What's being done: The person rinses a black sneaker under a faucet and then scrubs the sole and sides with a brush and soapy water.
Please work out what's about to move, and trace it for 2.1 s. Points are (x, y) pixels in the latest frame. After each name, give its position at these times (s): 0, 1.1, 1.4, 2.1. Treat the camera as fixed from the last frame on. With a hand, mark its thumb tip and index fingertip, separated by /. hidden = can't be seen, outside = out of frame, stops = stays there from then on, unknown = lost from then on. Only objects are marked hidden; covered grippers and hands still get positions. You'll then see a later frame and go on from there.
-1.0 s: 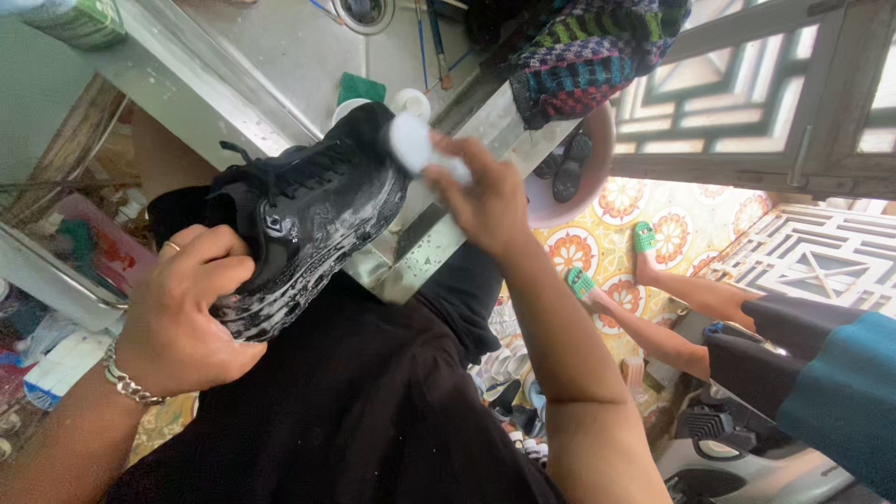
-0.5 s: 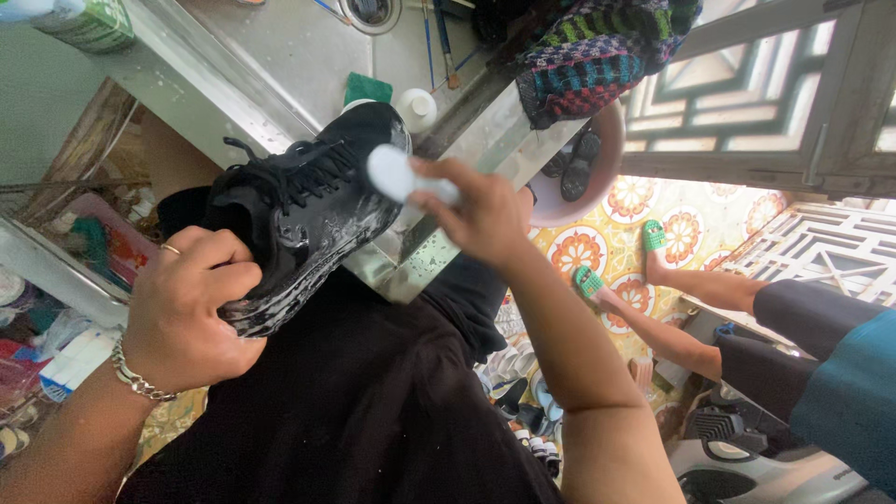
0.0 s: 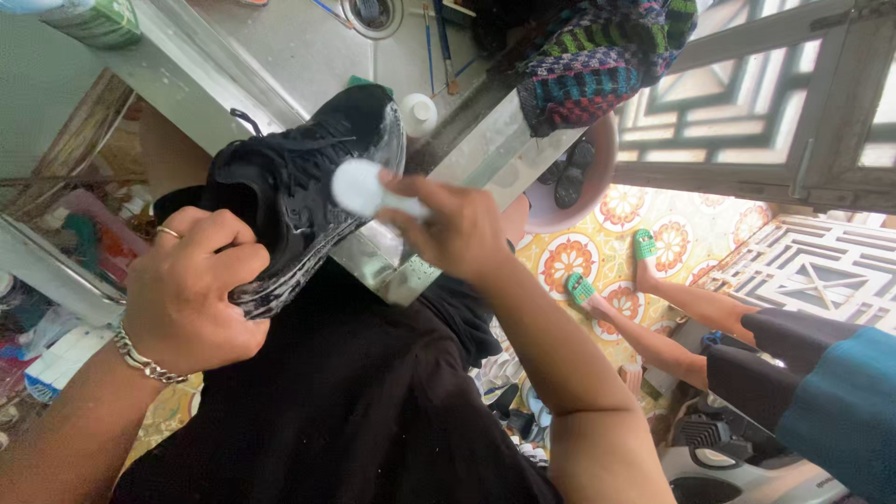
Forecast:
black sneaker: (301, 193) (306, 166) (313, 144) (366, 141)
white scrub brush: (375, 193) (453, 115) (475, 94) (342, 200)
left hand: (256, 294)/(253, 274) (232, 152)/(282, 147) (185, 129)/(307, 114) (189, 129)/(346, 128)
right hand: (386, 211)/(393, 173) (408, 158)/(412, 152) (479, 160)/(483, 78) (367, 232)/(371, 196)

